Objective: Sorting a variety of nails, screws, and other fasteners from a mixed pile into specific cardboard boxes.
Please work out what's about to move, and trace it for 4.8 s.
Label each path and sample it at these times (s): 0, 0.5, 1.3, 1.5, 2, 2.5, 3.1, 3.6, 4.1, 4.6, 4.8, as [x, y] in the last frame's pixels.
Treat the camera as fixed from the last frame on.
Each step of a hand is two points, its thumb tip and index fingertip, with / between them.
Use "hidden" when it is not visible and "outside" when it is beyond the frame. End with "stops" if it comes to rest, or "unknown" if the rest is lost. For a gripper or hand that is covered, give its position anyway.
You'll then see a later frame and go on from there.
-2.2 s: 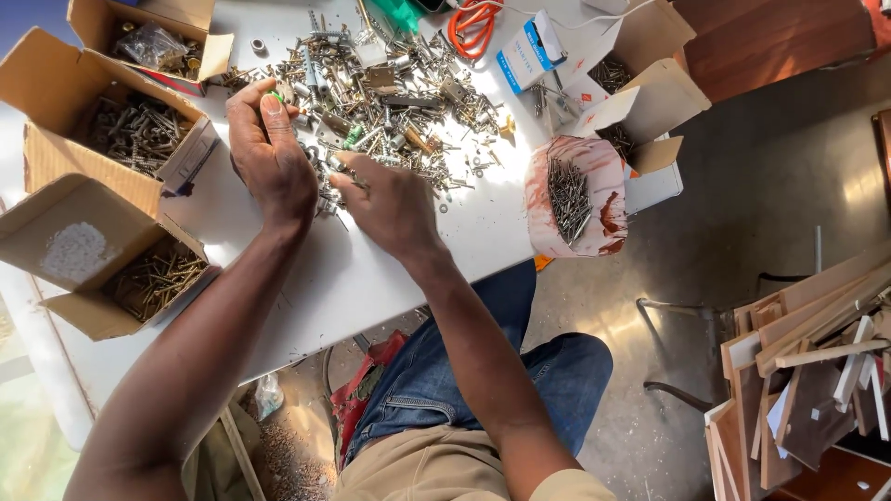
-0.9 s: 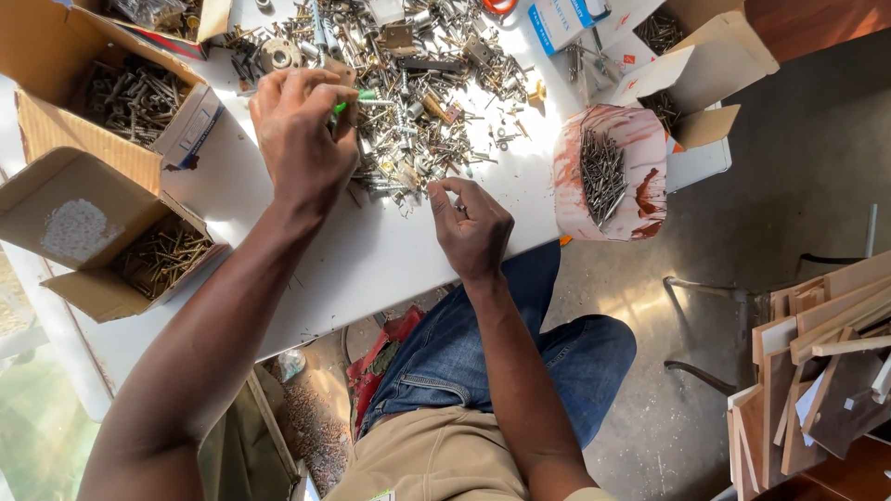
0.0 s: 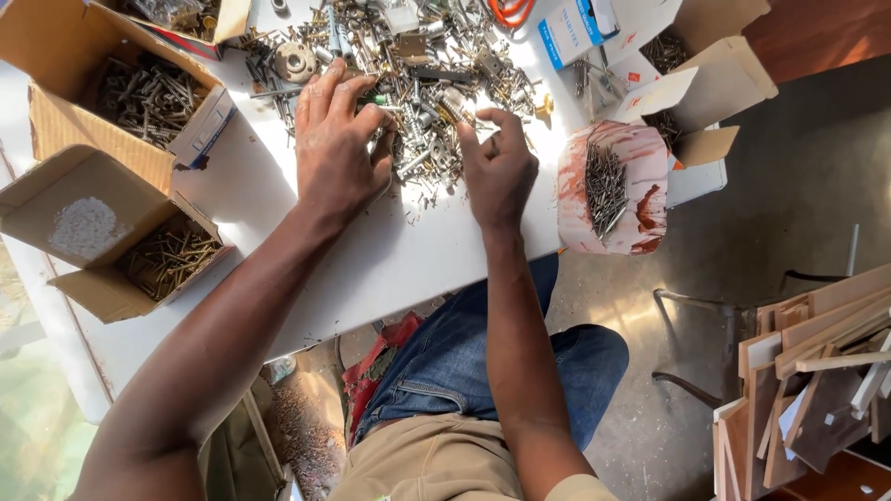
bunch of thin metal drill bits: hidden hidden hidden hidden [486, 154] [464, 160] [496, 232] [500, 202] [503, 172] [465, 141] hidden
left hand: [388, 138]/[379, 133] [369, 122]/[380, 110] [370, 120]/[380, 113] [367, 122]/[379, 111] [392, 121]/[391, 107] [433, 148]/[435, 137] [382, 98]/[388, 101] [371, 89]/[372, 95] [376, 101]/[379, 106] [392, 121]/[389, 123] [389, 121]/[384, 123]
right hand: [461, 127]/[473, 122] [438, 155]/[441, 156] [448, 157]/[454, 157] [436, 147]/[446, 148] [451, 154]/[453, 148] [424, 158]/[432, 147] [478, 230]/[479, 236] [443, 160]/[449, 160] [572, 156]/[512, 124] [489, 68]/[451, 108] [332, 0]/outside

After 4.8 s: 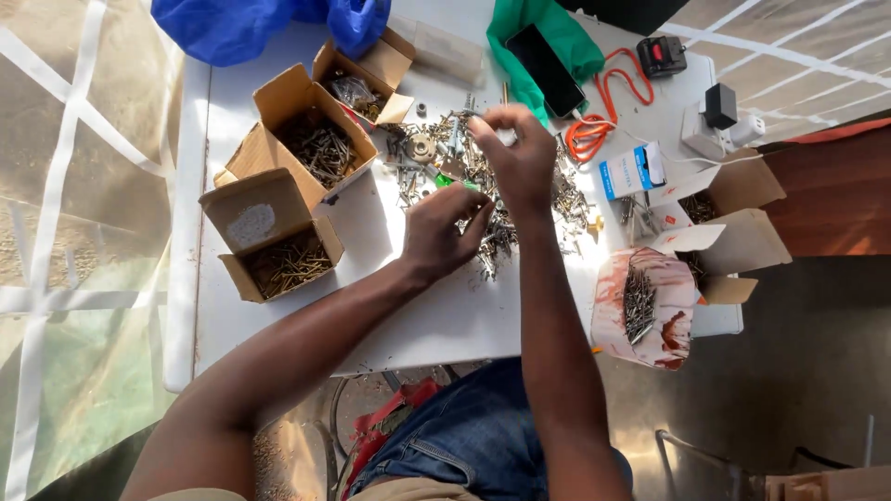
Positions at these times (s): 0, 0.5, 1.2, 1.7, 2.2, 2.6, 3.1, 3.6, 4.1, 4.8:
bunch of thin metal drill bits: hidden hidden hidden outside hidden hidden hidden hidden hidden [613, 441]
translucent case cover with orange label: [445, 56] [431, 37] [579, 434] [561, 449] [562, 456] [596, 473] outside outside [659, 453] [606, 327]
translucent drill bit case base: [395, 32] [390, 14] [483, 285] [552, 486] [556, 485] [567, 490] [582, 496] outside [570, 480] [554, 460]
left hand: [491, 207]/[486, 207] [482, 198]/[476, 202] [537, 446]/[555, 392] [562, 492]/[536, 463] [567, 485]/[546, 460] [576, 498]/[559, 458] outside/[609, 480] outside/[608, 483] [561, 461]/[546, 445] [519, 384]/[550, 412]
right hand: [477, 122]/[484, 122] [450, 83]/[470, 65] [562, 438]/[580, 413] [729, 497]/[719, 468] [697, 484]/[660, 458] [611, 496]/[623, 440] outside/[645, 499] outside [570, 275]/[593, 272] [657, 408]/[606, 371]

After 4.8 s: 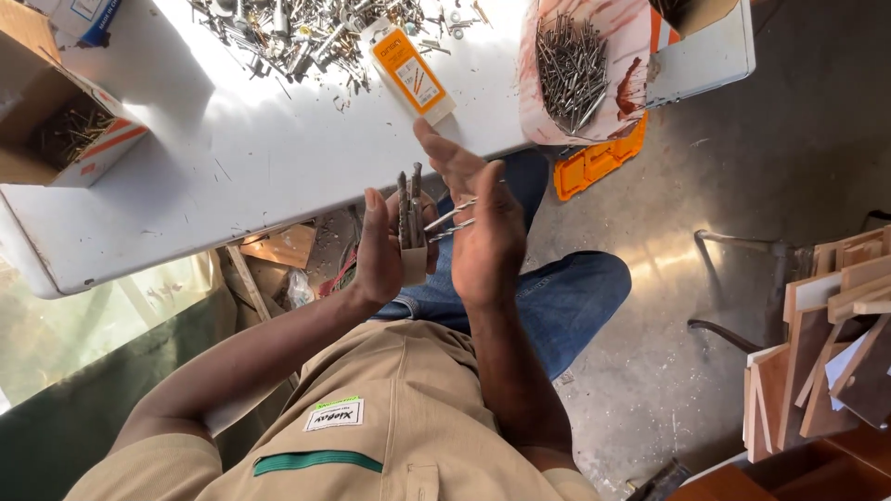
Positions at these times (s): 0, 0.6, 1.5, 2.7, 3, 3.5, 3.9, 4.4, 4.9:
bunch of thin metal drill bits: [451, 220] [419, 216] [408, 211] [438, 213] [431, 211] hidden hidden hidden hidden
translucent case cover with orange label: [408, 72] [408, 72] [408, 72] [503, 145] [501, 155] [474, 170] [465, 148] [437, 153] [425, 159]
translucent drill bit case base: [412, 263] [422, 267] [413, 252] [425, 224] [420, 222] [424, 220] [432, 235] [442, 252] [443, 256]
left hand: [367, 192]/[438, 218] [393, 195]/[446, 191] [376, 187]/[428, 214] [444, 250]/[435, 182] [442, 237]/[427, 164] [446, 234]/[432, 151] [439, 196]/[436, 152] [444, 171]/[466, 155] [441, 163]/[449, 157]
right hand: [495, 163]/[431, 136] [437, 204]/[453, 132] [438, 105]/[452, 71] [467, 140]/[490, 116] [466, 152]/[494, 125] [455, 170]/[470, 139] [456, 211]/[449, 174] [451, 248]/[436, 202] [450, 240]/[433, 225]

